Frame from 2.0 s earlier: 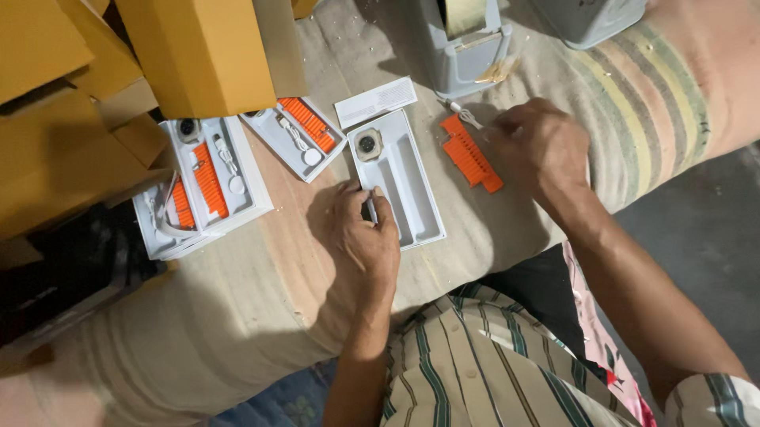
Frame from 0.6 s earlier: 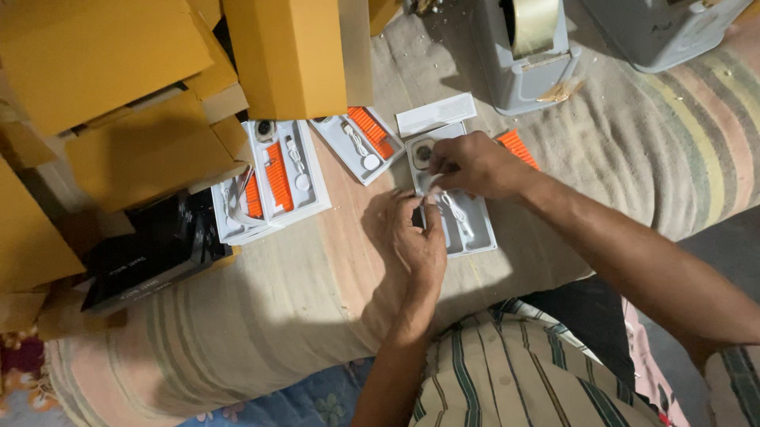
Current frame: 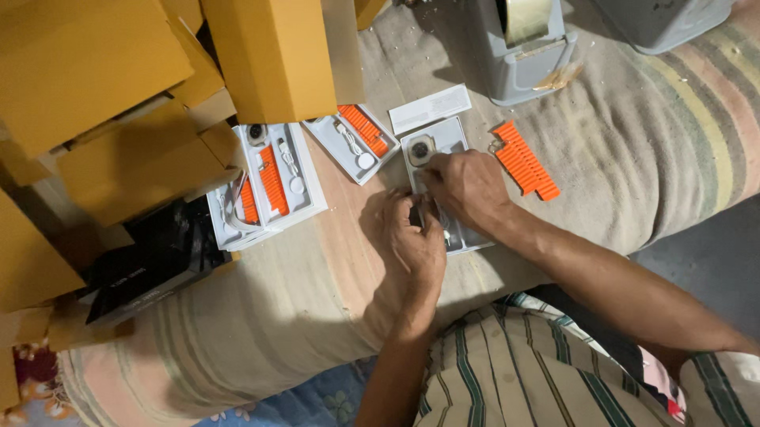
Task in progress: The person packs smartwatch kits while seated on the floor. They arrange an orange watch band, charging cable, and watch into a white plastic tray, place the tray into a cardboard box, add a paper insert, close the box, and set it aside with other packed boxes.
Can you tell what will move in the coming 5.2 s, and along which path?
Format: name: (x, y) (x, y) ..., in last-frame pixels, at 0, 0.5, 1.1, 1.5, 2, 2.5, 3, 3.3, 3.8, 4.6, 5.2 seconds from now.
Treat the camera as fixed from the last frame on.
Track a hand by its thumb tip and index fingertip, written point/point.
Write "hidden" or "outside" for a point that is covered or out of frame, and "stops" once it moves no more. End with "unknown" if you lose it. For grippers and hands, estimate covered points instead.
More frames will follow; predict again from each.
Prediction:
white charging cable with round puck: (443, 225) (444, 200) (447, 206) (449, 211) (446, 212) (449, 234) (445, 217) (446, 218) (443, 208) (436, 215) (437, 221)
left hand: (425, 197)/(418, 197) (433, 197)/(427, 196) (433, 203)/(426, 203) (432, 206)/(427, 206) (429, 212)/(424, 210) (432, 213)/(426, 211) (433, 215)/(428, 209) (436, 213)/(430, 209) (435, 213)/(432, 210) (427, 218)/(423, 215) (460, 232)/(434, 222)
right hand: (428, 178)/(432, 173) (457, 221)/(452, 203) (462, 260)/(468, 233) (461, 247)/(461, 219) (457, 226)/(461, 211) (453, 215)/(458, 197) (447, 196)/(441, 190) (440, 192)/(441, 180) (458, 238)/(443, 219) (442, 206)/(435, 194) (436, 198)/(431, 181)

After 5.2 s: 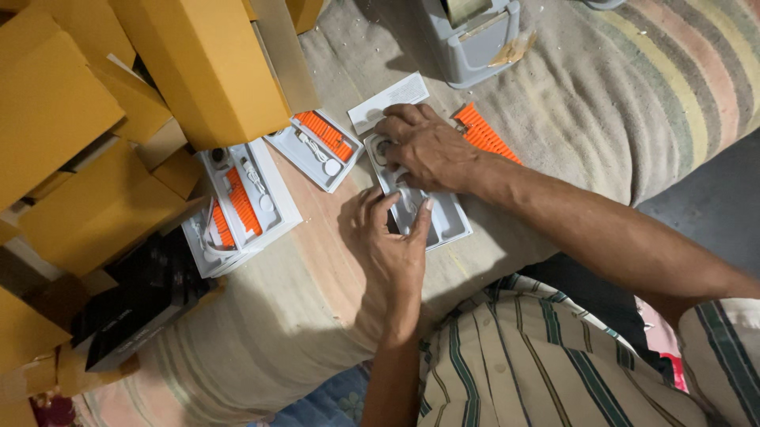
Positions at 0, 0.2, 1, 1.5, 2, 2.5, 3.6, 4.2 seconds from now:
white charging cable with round puck: (406, 199) (406, 199) (403, 193) (402, 189) (401, 189) (398, 198) (400, 177) (398, 170)
left hand: (425, 208)/(398, 201) (418, 206)/(398, 193) (430, 221)/(413, 193) (465, 219)/(404, 186) (462, 219)/(405, 189) (461, 243)/(410, 210) (467, 239)/(401, 183) (474, 240)/(398, 171)
right hand: (400, 176)/(392, 160) (404, 183)/(390, 160) (402, 185)/(393, 174) (398, 180)/(390, 175) (394, 180)/(384, 177) (394, 180)/(387, 177) (473, 198)/(463, 181) (513, 228)/(505, 212)

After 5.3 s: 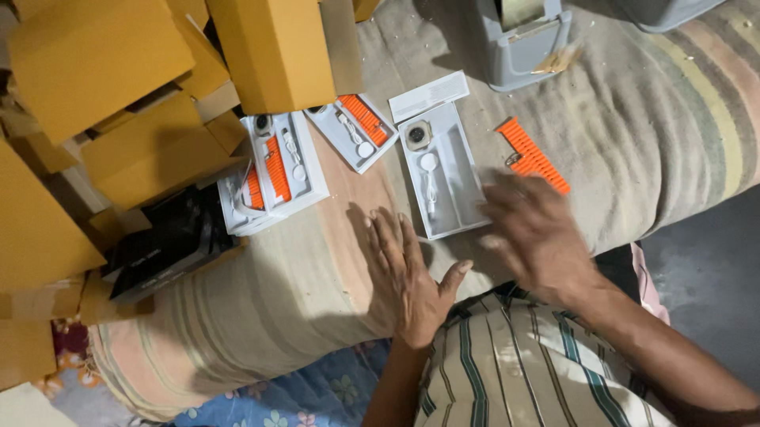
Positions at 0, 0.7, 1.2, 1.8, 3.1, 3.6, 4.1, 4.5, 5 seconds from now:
long orange watch strap: (537, 155) (537, 155) (537, 155) (537, 155) (535, 146) (564, 168) (549, 160) (543, 200) (556, 214)
short orange watch strap with buckle: (526, 168) (526, 168) (526, 168) (526, 168) (556, 164) (545, 229) (505, 225) (520, 217) (515, 215)
left hand: (469, 261)/(403, 215) (457, 242)/(413, 201) (458, 233)/(417, 200) (455, 236)/(433, 225) (520, 256)/(527, 262) (539, 241)/(519, 197) (490, 241)/(493, 236) (505, 235)/(514, 232) (502, 235)/(499, 228)
right hand: (490, 243)/(486, 208) (407, 251)/(422, 176) (406, 244)/(422, 161) (412, 239)/(423, 165) (546, 182)/(560, 161) (559, 238)/(559, 233) (540, 190)/(560, 158) (541, 215)/(539, 216) (552, 223)/(546, 221)

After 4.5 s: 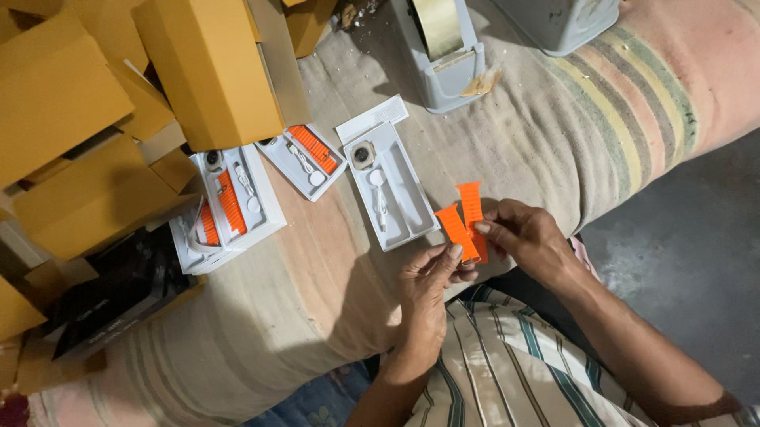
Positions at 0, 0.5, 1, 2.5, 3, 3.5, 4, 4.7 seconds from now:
long orange watch strap: (474, 216) (485, 227) (473, 238) (466, 252) (462, 249) (464, 244) (432, 159) (447, 179)
short orange watch strap with buckle: (457, 234) (451, 232) (468, 230) (456, 238) (454, 231) (457, 224) (427, 155) (440, 169)
left hand: (451, 250)/(459, 246) (448, 251)/(445, 244) (472, 257)/(455, 242) (449, 258)/(449, 271) (454, 251)/(445, 248) (457, 250)/(451, 228) (458, 261)/(456, 244) outside/(413, 45)
right hand: (483, 228)/(482, 229) (493, 234)/(488, 232) (483, 244)/(474, 243) (476, 256)/(467, 258) (472, 259)/(462, 251) (475, 247)/(464, 235) (441, 172)/(445, 160) (462, 47)/(492, 3)

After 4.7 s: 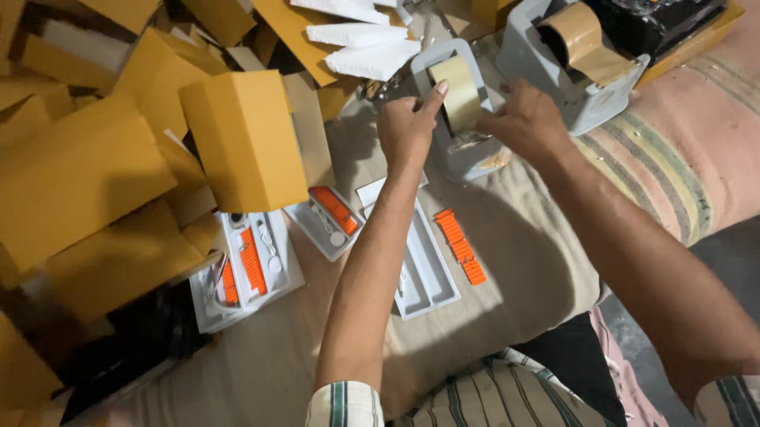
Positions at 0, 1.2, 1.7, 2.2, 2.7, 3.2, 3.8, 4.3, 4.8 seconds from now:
piece of clear tape: hidden (477, 158) (486, 184) (486, 190) (478, 239) (436, 293) (450, 237) (435, 240) (427, 240)
left hand: (446, 83)/(432, 121) (448, 152)/(467, 164) (472, 160)/(475, 164) (478, 164)/(477, 169) (469, 223)/(471, 206) (418, 298)/(414, 265) (442, 308)/(403, 277) (444, 308)/(400, 275) (444, 305)/(402, 264)
right hand: (478, 124)/(505, 85) (498, 160)/(516, 134) (498, 187)/(513, 165) (491, 192)/(504, 176) (485, 234)/(482, 232) (449, 285)/(450, 278) (461, 230)/(466, 227) (446, 236)/(453, 230) (442, 239)/(450, 231)

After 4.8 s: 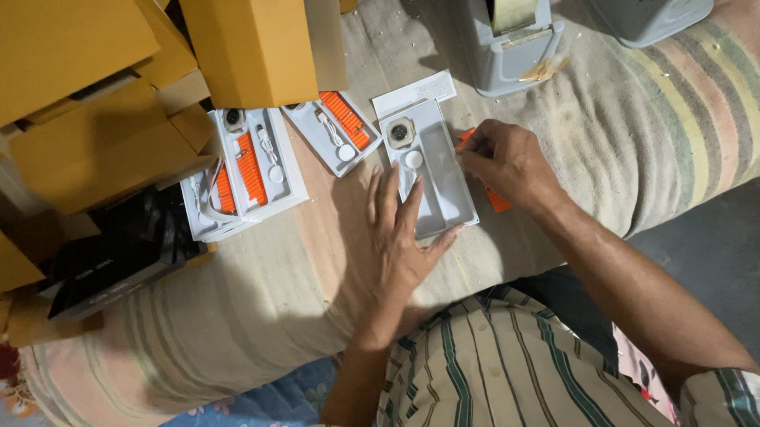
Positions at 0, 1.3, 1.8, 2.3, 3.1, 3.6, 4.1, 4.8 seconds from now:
long orange watch strap: (493, 192) (493, 192) (493, 192) (493, 192) (493, 192) (494, 183) (449, 182) (437, 186)
short orange watch strap with buckle: (467, 141) (467, 141) (467, 141) (467, 141) (467, 141) (488, 162) (443, 163) (437, 166)
left hand: (458, 229)/(418, 179) (431, 190)/(432, 192) (434, 190)/(433, 193) (470, 184)/(449, 180) (421, 176)/(421, 179) (408, 178)/(412, 176) stops
right hand: (463, 158)/(472, 152) (466, 126)/(467, 149) (465, 118)/(465, 146) (461, 104)/(467, 138) (535, 169)/(551, 174) (493, 181)/(511, 178) (453, 176)/(470, 172) (450, 182)/(459, 179)

